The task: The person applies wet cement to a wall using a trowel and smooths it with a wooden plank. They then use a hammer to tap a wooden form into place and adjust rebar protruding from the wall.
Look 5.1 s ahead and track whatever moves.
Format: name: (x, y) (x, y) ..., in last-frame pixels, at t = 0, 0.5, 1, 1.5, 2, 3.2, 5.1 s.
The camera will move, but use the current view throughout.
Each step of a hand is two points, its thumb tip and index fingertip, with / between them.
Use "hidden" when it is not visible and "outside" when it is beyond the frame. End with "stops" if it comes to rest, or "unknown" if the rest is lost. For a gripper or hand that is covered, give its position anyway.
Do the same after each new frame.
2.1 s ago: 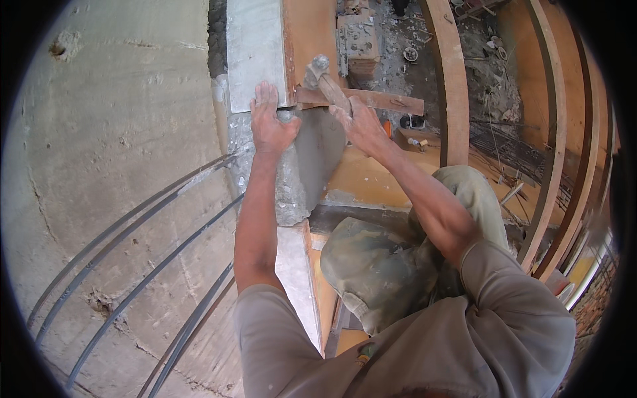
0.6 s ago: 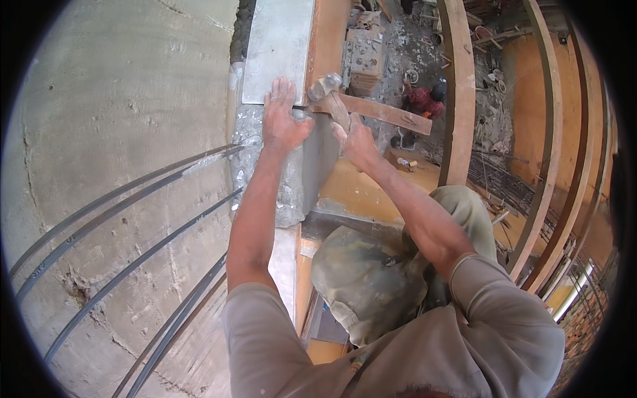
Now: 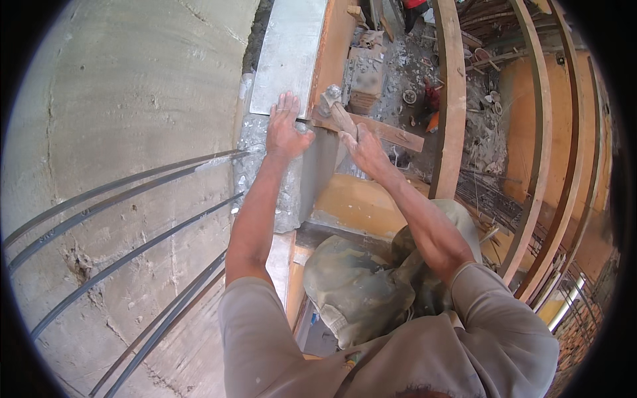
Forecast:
wooden-handled hammer: (340, 114) (438, 217) (455, 205) (539, 273) hidden hidden hidden
left hand: (309, 130)/(296, 96) (328, 139)/(303, 108) (323, 266)/(309, 254) (351, 234)/(337, 224) (382, 223)/(367, 207) (292, 274)/(267, 282) (311, 290)/(307, 287)
right hand: (344, 134)/(357, 134) (428, 231)/(432, 227) (443, 225)/(445, 222) (530, 284)/(527, 282) (541, 321)/(538, 319) (447, 244)/(453, 218) unknown

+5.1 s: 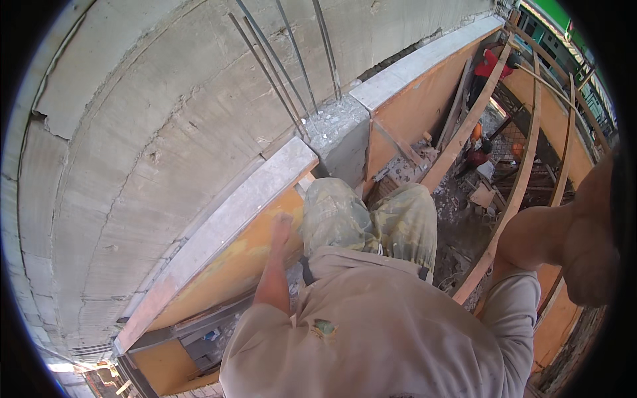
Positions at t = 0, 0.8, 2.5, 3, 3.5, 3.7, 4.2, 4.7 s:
long dark steel rebar rod: (276, 58) (275, 49) hidden (309, 61) (269, 54) (281, 50) (285, 43) (285, 43)
left hand: (285, 219)/(282, 219) outside unknown

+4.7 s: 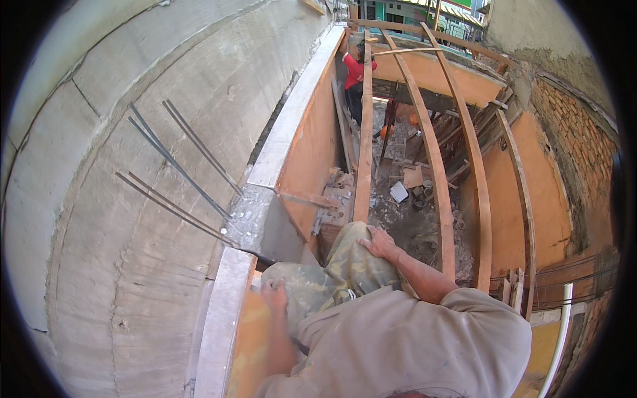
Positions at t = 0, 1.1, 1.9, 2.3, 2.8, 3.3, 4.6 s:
left hand: (282, 281)/(272, 281) (279, 280)/(268, 282) (281, 280)/(269, 282) (252, 271)/(238, 273) (235, 284)/(226, 292) (234, 284)/(225, 293) unknown

